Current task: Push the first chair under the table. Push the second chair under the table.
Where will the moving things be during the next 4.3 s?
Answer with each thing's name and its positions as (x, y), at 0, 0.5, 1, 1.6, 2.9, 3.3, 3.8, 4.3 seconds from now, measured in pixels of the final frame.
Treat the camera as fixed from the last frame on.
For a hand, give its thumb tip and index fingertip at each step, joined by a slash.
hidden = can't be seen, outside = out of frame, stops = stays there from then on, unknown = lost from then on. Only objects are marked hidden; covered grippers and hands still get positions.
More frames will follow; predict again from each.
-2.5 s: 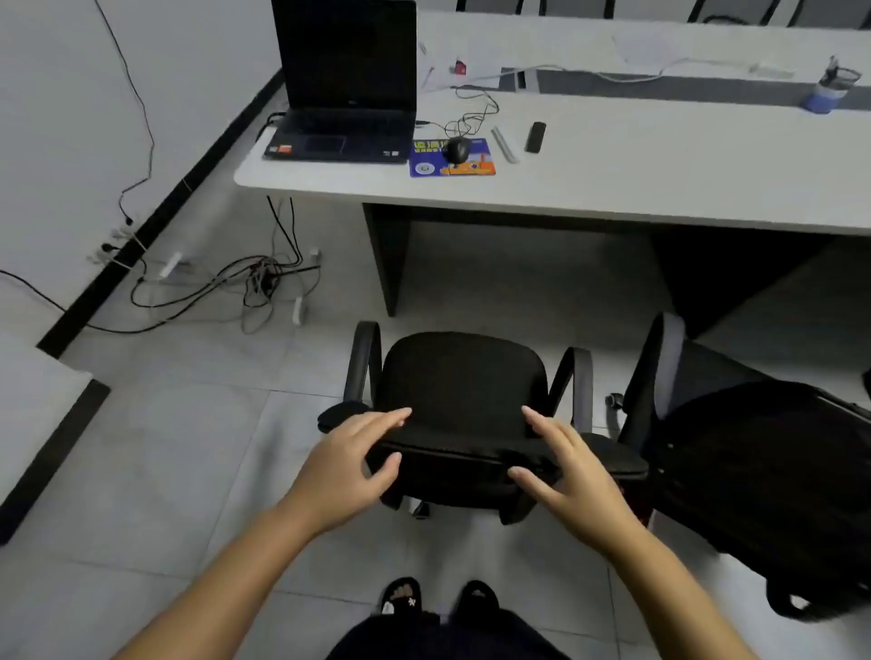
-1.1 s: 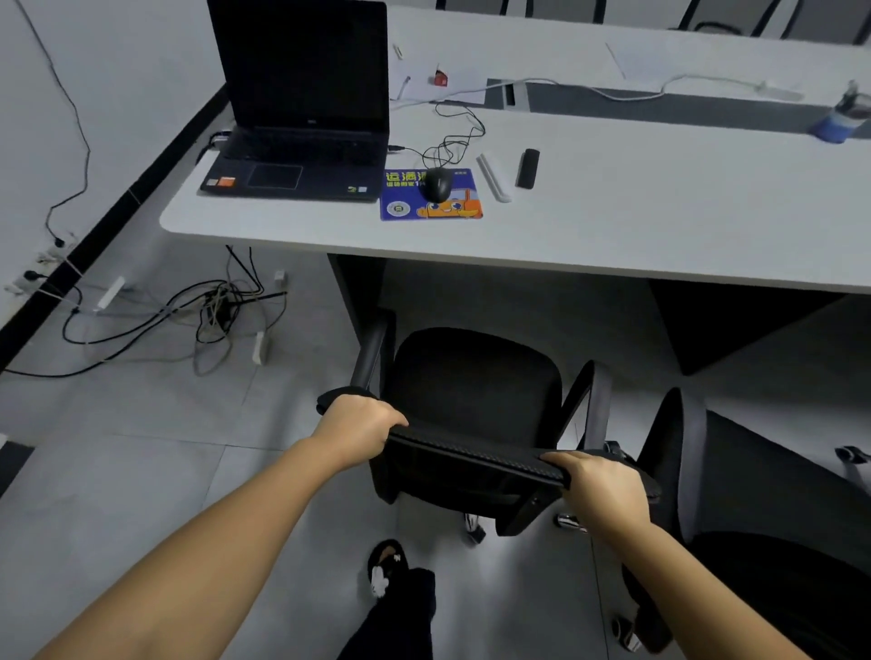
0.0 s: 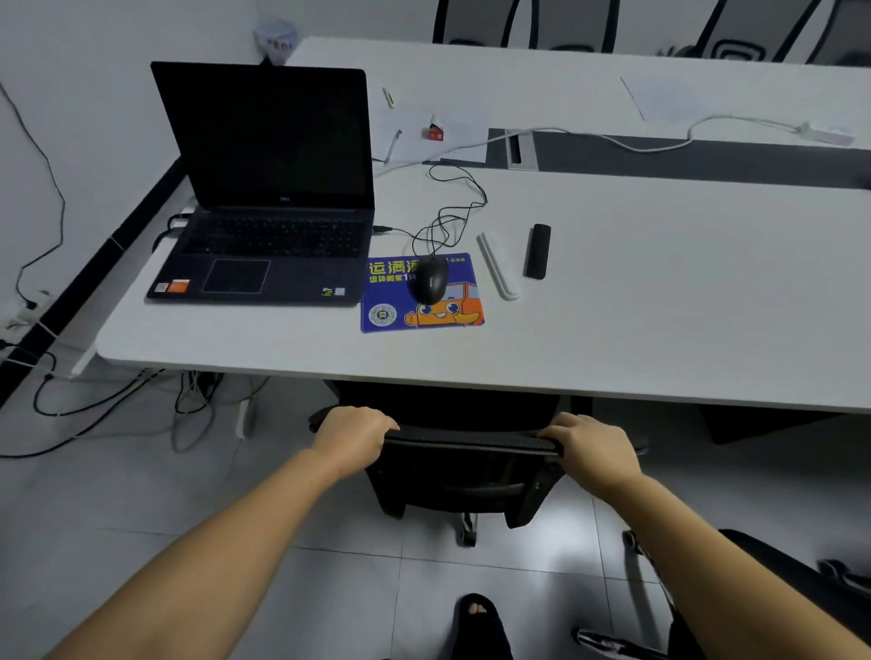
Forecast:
black mesh office chair: (463, 456) (449, 439) (449, 431) (459, 432) stops
black mesh office chair: (789, 592) (789, 592) (789, 592) (789, 592) (789, 592) (789, 592) outside outside
left hand: (370, 432)/(392, 438) (363, 411)/(380, 412) (381, 436)/(383, 389) outside unknown
right hand: (549, 443)/(533, 430) (531, 415)/(519, 402) (520, 443)/(520, 392) outside unknown

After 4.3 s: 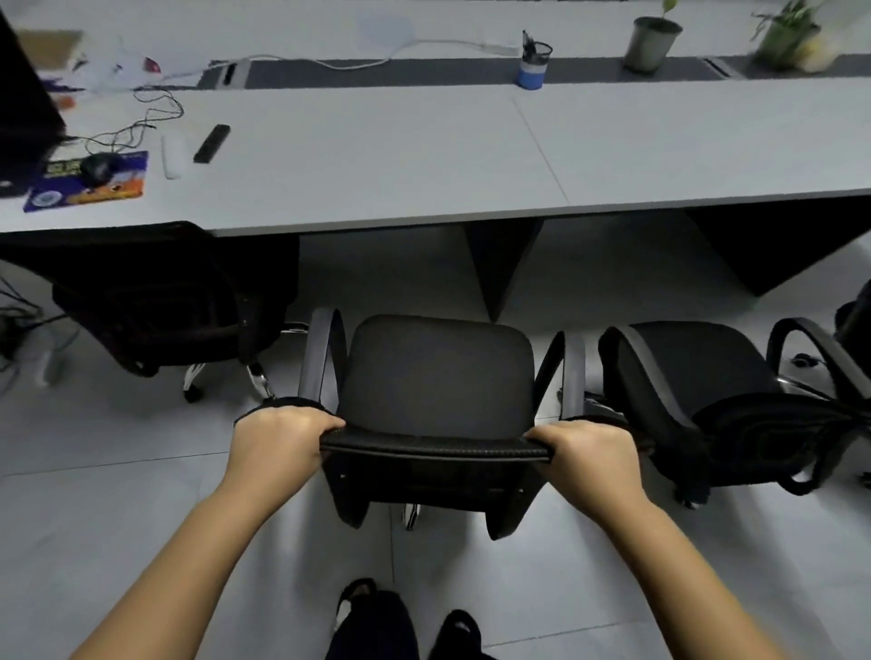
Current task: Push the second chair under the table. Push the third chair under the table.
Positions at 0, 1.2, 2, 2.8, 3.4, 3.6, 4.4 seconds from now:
black mesh office chair: (438, 415) (419, 293) (411, 271) (463, 259) stops
left hand: (322, 447)/(332, 450) (352, 194)/(358, 197) (349, 179)/(350, 165) (369, 315)/(381, 262) (528, 383)/(564, 341) (649, 468)/(693, 438) outside
right hand: (544, 456)/(540, 454) (471, 183)/(475, 190) (467, 171)/(459, 133) (503, 309)/(515, 274) (688, 485)/(724, 452) (835, 627)/outside outside

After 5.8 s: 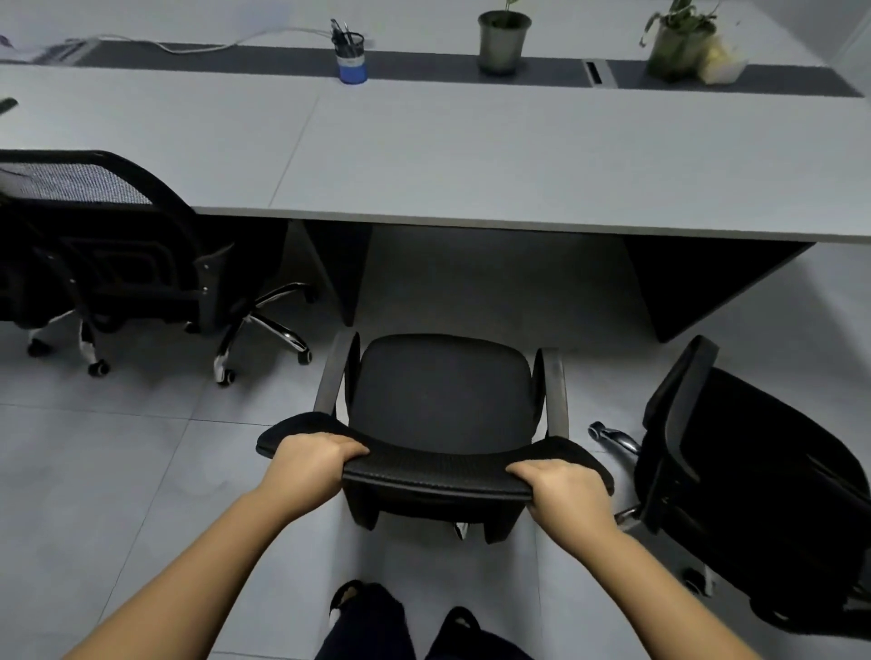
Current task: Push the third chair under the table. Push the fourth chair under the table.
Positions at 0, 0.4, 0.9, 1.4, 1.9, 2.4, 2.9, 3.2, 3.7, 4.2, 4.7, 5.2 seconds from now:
black mesh office chair: (442, 429) (443, 375) (432, 338) (422, 327) (422, 323) (424, 297) stops
black mesh office chair: (762, 490) (762, 490) (762, 490) (762, 490) (762, 490) (762, 490) (762, 490) (762, 490) (762, 490) (762, 490) (813, 513) (815, 500)
left hand: (340, 485)/(362, 467) (365, 340)/(386, 334) (360, 248)/(379, 249) (356, 216)/(372, 221) (360, 221)/(375, 207) (333, 217)/(340, 179) (436, 308)/(460, 270) (585, 415)/(621, 386) outside outside outside outside
right hand: (537, 533)/(512, 499) (519, 370)/(504, 356) (485, 252)/(469, 252) (479, 228)/(465, 229) (461, 224)/(459, 207) (472, 259)/(478, 227) (549, 384)/(574, 353) (713, 556)/(757, 529) outside outside outside outside

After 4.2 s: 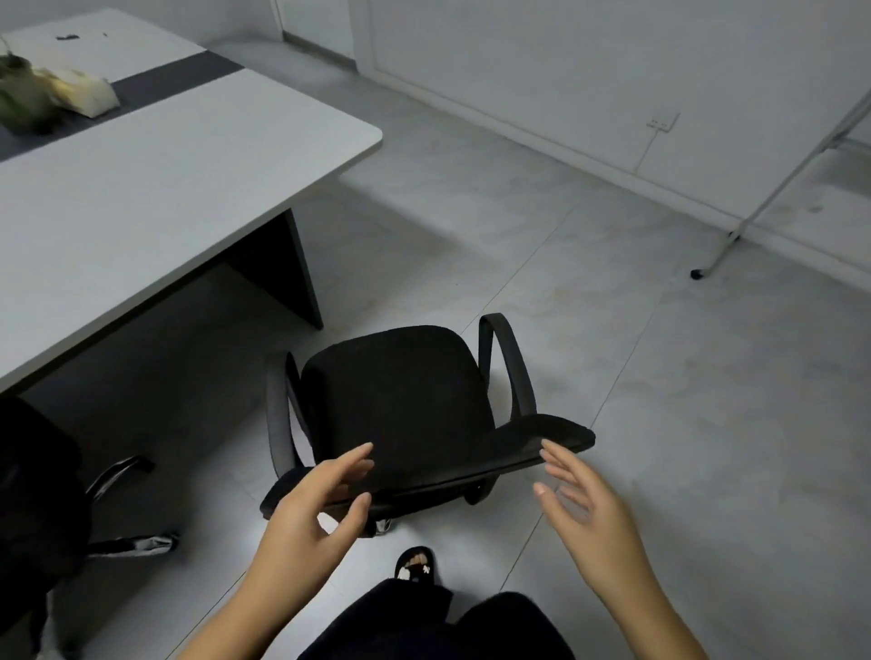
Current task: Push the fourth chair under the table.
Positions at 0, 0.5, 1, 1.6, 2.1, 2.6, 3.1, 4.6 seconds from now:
black mesh office chair: (408, 429) (413, 431) (401, 427) (311, 422) (257, 395) (243, 375) (233, 357) (227, 385)
left hand: (366, 501)/(382, 449) (375, 534)/(386, 495) (418, 530)/(412, 502) (277, 474)/(269, 454) (167, 391)/(186, 373) (133, 333)/(141, 324) (116, 303)/(127, 299) (170, 265)/(161, 215)
right hand: (534, 487)/(536, 443) (533, 503)/(502, 465) (538, 448)/(505, 431) (402, 394)/(374, 386) (288, 316)/(271, 324) (246, 269)/(225, 274) (231, 247)/(211, 253) (320, 233)/(303, 191)

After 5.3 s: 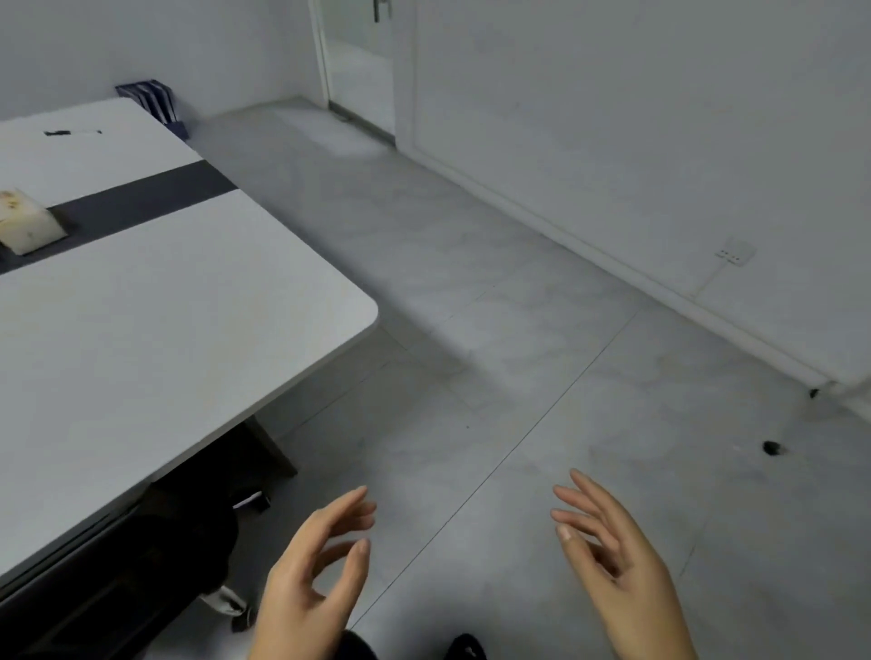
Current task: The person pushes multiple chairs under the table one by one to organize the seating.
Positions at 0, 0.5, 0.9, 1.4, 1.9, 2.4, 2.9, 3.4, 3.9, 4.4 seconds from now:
left hand: (366, 553)/(382, 503) (437, 302)/(443, 273) (432, 212)/(436, 186) (440, 127)/(433, 112) (362, 78)/(355, 66) (293, 46)/(286, 37) (213, 32)/(203, 19) (111, 8)/(100, 2) (43, 8)/outside outside
right hand: (555, 539)/(562, 488) (548, 318)/(554, 279) (522, 201)/(523, 181) (489, 115)/(484, 100) (405, 82)/(397, 63) (331, 49)/(323, 37) (239, 29)/(229, 20) (147, 14)/(133, 4) outside outside

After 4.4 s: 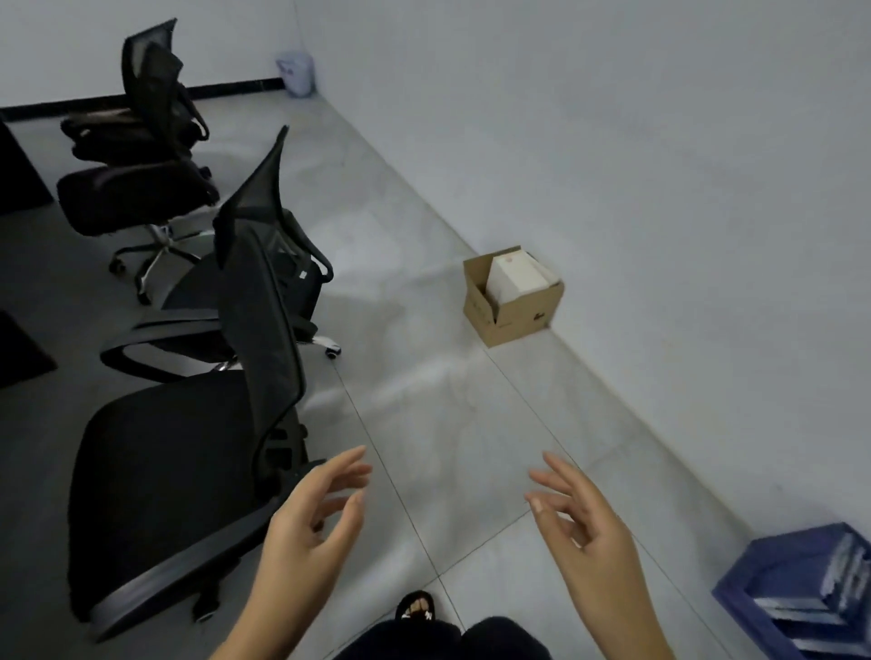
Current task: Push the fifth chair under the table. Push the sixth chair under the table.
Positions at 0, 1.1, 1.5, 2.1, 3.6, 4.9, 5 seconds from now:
black mesh office chair: (191, 456) (191, 456) (191, 456) (213, 377) outside stops
left hand: (365, 499)/(378, 457) (264, 268)/(241, 231) (286, 302)/(260, 303) (301, 370)/(275, 360) outside outside outside
right hand: (529, 513)/(535, 462) (296, 210)/(273, 198) (269, 254)/(233, 256) (253, 283)/(236, 300) outside outside (19, 311)/outside

